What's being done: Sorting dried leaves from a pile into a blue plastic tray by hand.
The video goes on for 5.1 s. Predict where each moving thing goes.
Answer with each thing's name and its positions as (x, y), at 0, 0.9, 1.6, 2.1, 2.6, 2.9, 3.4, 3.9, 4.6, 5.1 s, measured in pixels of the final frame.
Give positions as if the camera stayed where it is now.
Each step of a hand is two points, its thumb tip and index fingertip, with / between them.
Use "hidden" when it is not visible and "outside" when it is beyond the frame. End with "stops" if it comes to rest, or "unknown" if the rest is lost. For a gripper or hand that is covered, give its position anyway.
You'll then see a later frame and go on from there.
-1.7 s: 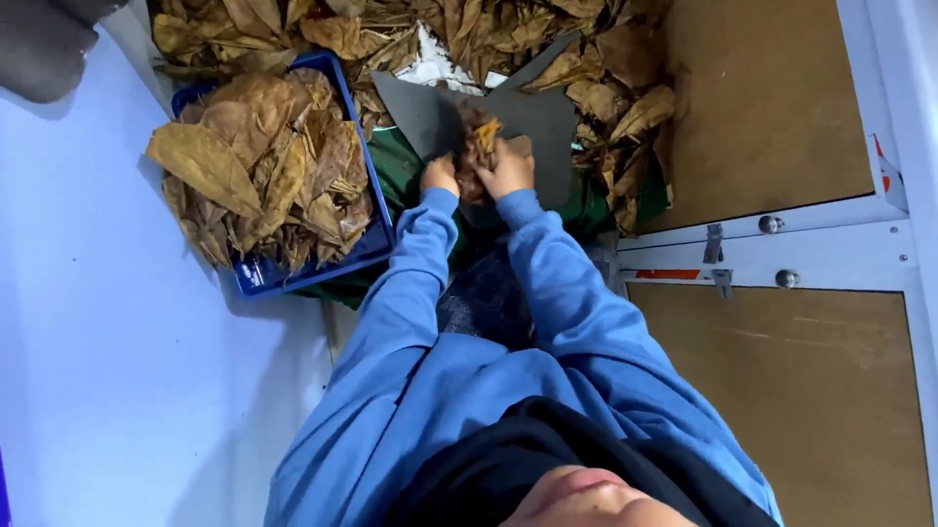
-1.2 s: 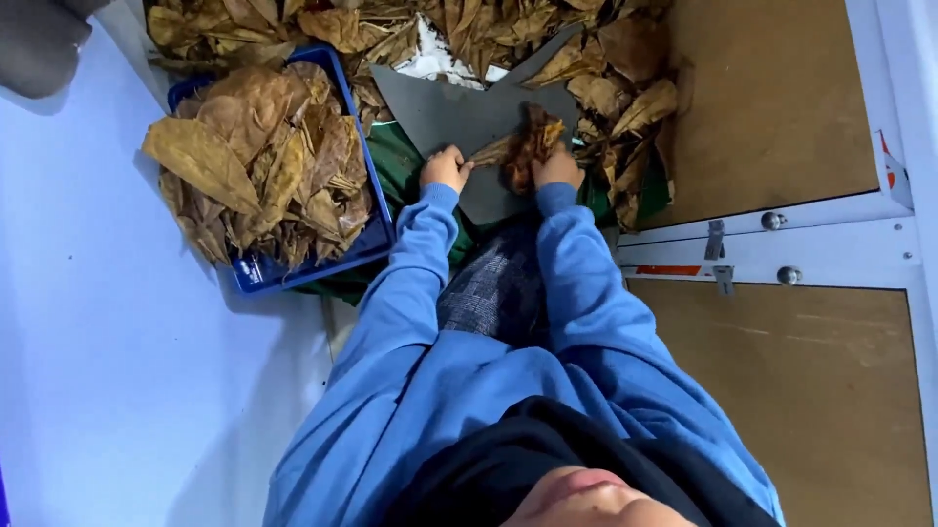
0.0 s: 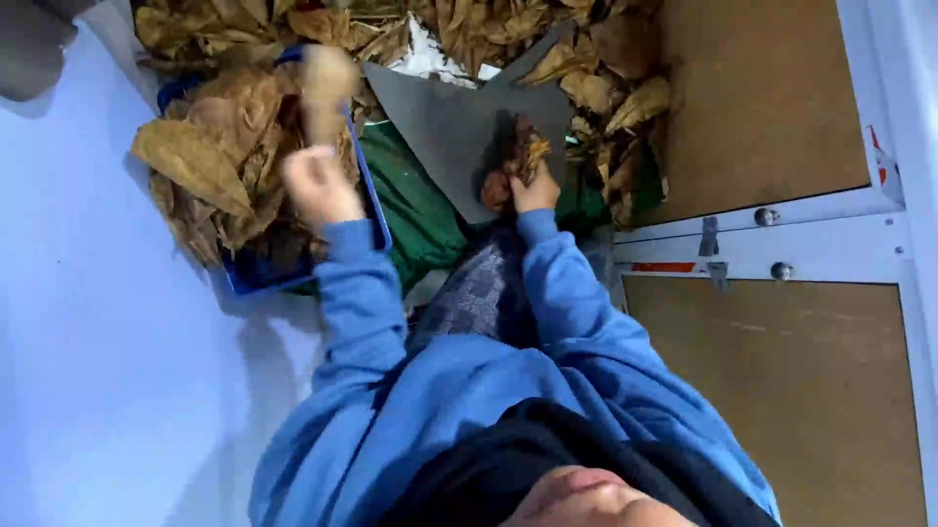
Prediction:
crumpled brown-orange rag: (516, 158) (520, 180) (549, 181) (485, 159) (532, 151) (476, 152) (522, 158) (467, 163) (517, 131) (520, 152)
golden-brown dried leaf: (551, 63) (557, 76) (527, 104) (519, 146) (493, 157) (517, 146) (490, 161) (513, 148) (487, 164) (489, 160)
left hand: (329, 147)/(323, 149) (510, 124)/(520, 106) (486, 142)/(495, 138) (451, 181)/(455, 170) (457, 178)/(461, 174) (454, 184)/(449, 172) (456, 183)/(466, 176) (451, 185)/(449, 186) (454, 183)/(463, 179) (455, 179)/(465, 175)
right hand: (513, 172)/(540, 159) (517, 197)/(534, 180) (543, 193)/(558, 183) (486, 181)/(496, 160) (530, 169)/(552, 152) (476, 175)/(489, 163) (523, 175)/(546, 156) (472, 181)/(484, 167) (513, 154)/(530, 141) (518, 170)/(538, 160)

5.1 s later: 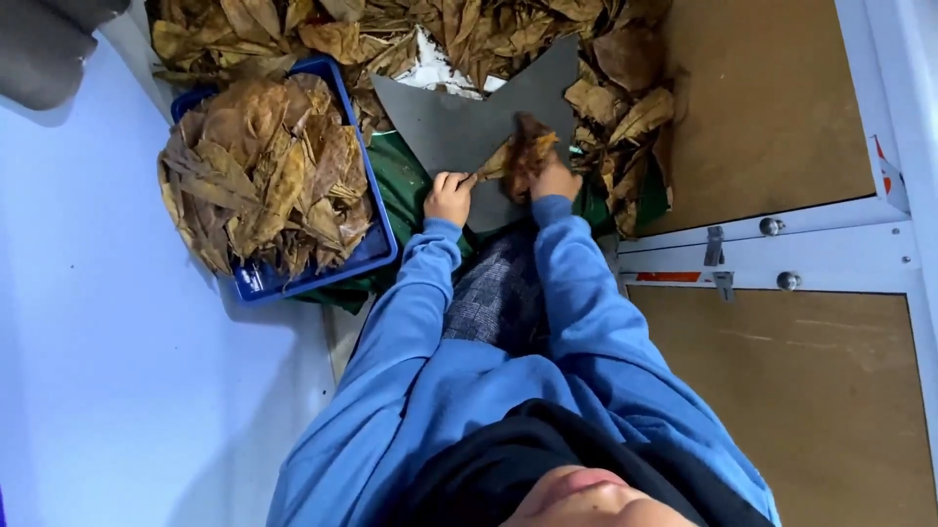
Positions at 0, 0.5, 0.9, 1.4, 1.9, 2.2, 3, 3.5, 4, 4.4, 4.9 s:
crumpled brown-orange rag: (529, 154) (485, 145) (537, 154) (566, 163) (513, 146) (494, 154) (496, 149) (512, 128) (528, 148) (520, 167) (514, 171)
golden-brown dried leaf: (500, 160) (527, 143) (504, 155) (507, 134) (516, 140) (522, 143) (523, 144) (511, 153) (499, 161) (404, 77) (245, 111)
left hand: (465, 179)/(475, 175) (464, 188)/(460, 177) (468, 182)/(476, 173) (473, 166)/(471, 166) (469, 178)/(466, 172) (470, 171)/(468, 172) (470, 168)/(471, 173) (470, 171)/(469, 175) (471, 168)/(473, 173) (373, 147)/(387, 142) (253, 167)/(260, 177)
right hand: (527, 171)/(546, 162) (487, 169)/(501, 156) (536, 172)/(555, 161) (558, 174)/(590, 169) (511, 162)/(531, 147) (495, 169)/(507, 160) (499, 165)/(515, 150) (508, 149)/(527, 136) (527, 168)/(546, 161) (516, 184)/(534, 172) (512, 186)/(535, 172)

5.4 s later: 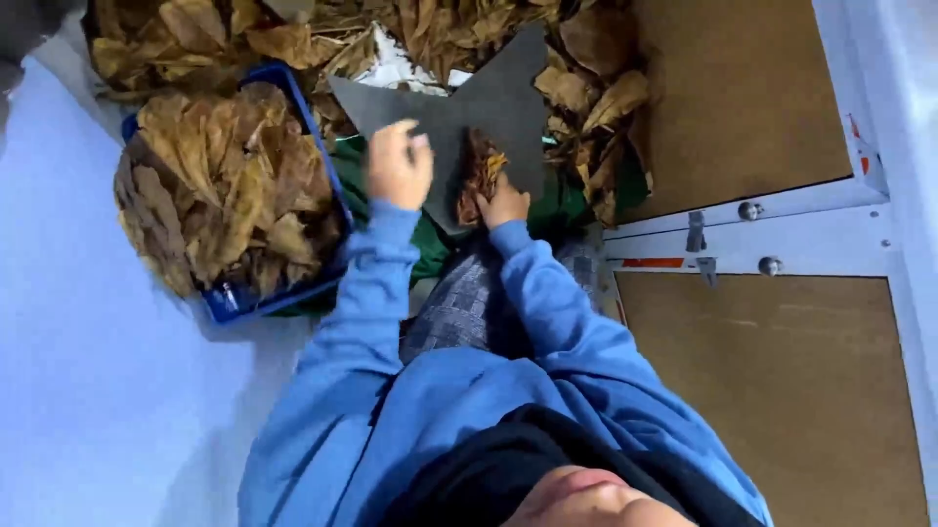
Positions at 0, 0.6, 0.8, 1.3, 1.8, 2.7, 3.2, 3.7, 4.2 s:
crumpled brown-orange rag: (481, 173) hidden hidden hidden (481, 182) (473, 164) (498, 152) (502, 158) (455, 173)
broad dark brown dried leaf: (599, 41) (599, 41) (599, 41) (587, 39) (455, 61) (497, 156) (470, 174) (467, 169) (489, 160)
left hand: (420, 138)/(416, 123) (546, 38)/(551, 10) (551, 31)/(543, 23) (553, 38)/(555, 35) (431, 101)/(424, 99) (449, 177)/(442, 177) (446, 187)/(439, 183) (446, 186)/(442, 185) (436, 188)/(435, 182)
right hand: (478, 194)/(502, 172) (491, 188)/(507, 168) (496, 185)/(509, 173) (489, 190)/(499, 197) (479, 200)/(504, 176) (478, 182)/(491, 167) (498, 166)/(518, 146) (503, 177)/(521, 159) (459, 196)/(473, 180)

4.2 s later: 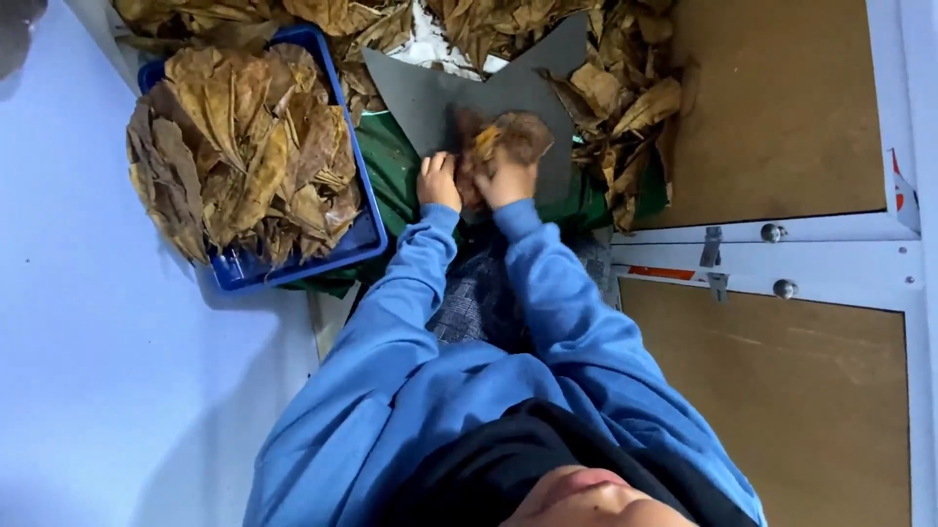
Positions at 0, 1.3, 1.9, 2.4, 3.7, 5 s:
crumpled brown-orange rag: (476, 151) (537, 142) (513, 139) (579, 126) (506, 135) (534, 141)
broad dark brown dried leaf: (516, 139) (499, 145) (491, 149) (498, 107) (488, 156) (495, 148)
left hand: (455, 164)/(455, 158) (468, 162)/(462, 162) (468, 161)/(459, 159) (469, 138)/(466, 137) (463, 177)/(466, 169) (460, 176)/(466, 170)
right hand: (478, 175)/(494, 160) (534, 155)/(557, 143) (516, 159)/(534, 150) (578, 134)/(607, 119) (509, 159)/(528, 136) (536, 161)/(553, 152)

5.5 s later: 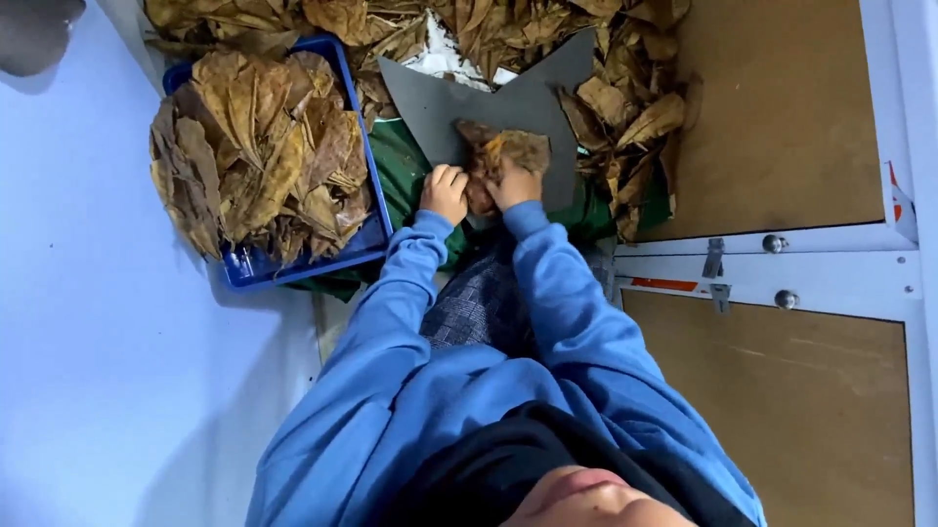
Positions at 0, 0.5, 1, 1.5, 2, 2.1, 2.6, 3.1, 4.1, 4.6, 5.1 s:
crumpled brown-orange rag: (484, 162) (564, 161) (517, 167) (516, 164) (517, 174) (516, 175) (518, 177) (524, 171) (500, 148) (483, 155) (546, 161)
broad dark brown dried leaf: (519, 152) (466, 135) (191, 127) (199, 143) stops
narrow tan dried leaf: hidden hidden hidden hidden (466, 4) (467, 4) outside (442, 39) (491, 162) (521, 146) (507, 159)
left hand: (465, 186)/(469, 175) (452, 166)/(456, 161) (220, 173)/(214, 160) (412, 119)/(407, 102) (466, 74)/(461, 57) (465, 65)/(465, 55) (454, 48)/(454, 53) (448, 84)/(449, 72) (469, 177)/(468, 173) (455, 164)/(455, 159) (467, 172)/(478, 170)
right hand: (489, 182)/(502, 158) (563, 167)/(583, 158) (514, 189)/(537, 170) (514, 187)/(540, 169) (513, 200)/(536, 179) (513, 201)/(536, 179) (514, 202)/(537, 181) (521, 195)/(539, 176) (505, 163)/(519, 141) (486, 170)/(498, 146) (548, 171)/(569, 154)

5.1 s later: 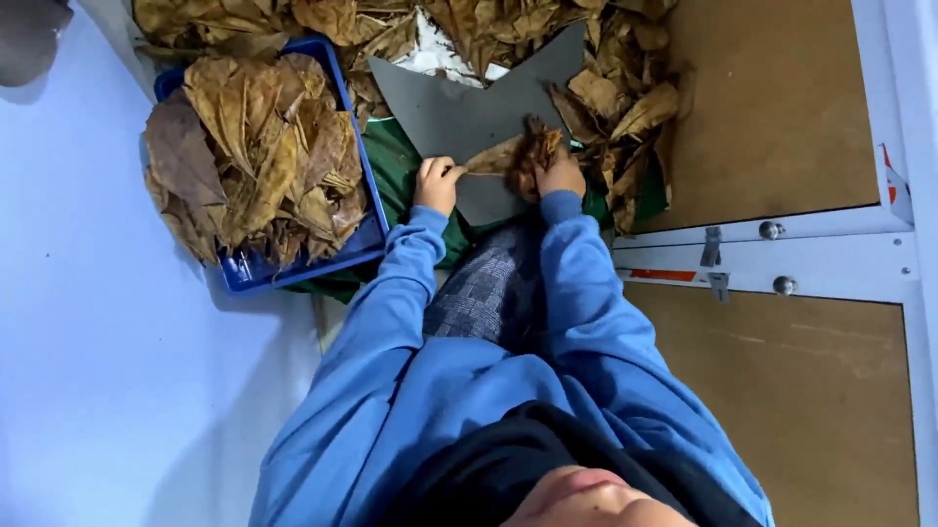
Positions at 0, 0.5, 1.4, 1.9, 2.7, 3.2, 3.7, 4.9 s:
crumpled brown-orange rag: (535, 157) (474, 167) (505, 161) (470, 167) (585, 132) (492, 161) (534, 152) (470, 166)
narrow tan dried leaf: (495, 157) (511, 151) (478, 165) (515, 151) (505, 117) (512, 141) (496, 149) (510, 148)
left hand: (456, 170)/(467, 168) (454, 172)/(454, 162) (456, 172)/(464, 170) (456, 166)/(448, 163) (466, 143)/(472, 135) (462, 176)/(459, 166) (459, 175)/(468, 172) (458, 176)/(454, 175)
right hand: (538, 167)/(558, 150) (478, 184)/(490, 158) (508, 174)/(527, 156) (475, 176)/(486, 169) (587, 136)/(608, 120) (492, 170)/(506, 146) (537, 164)/(552, 150) (472, 177)/(484, 161)

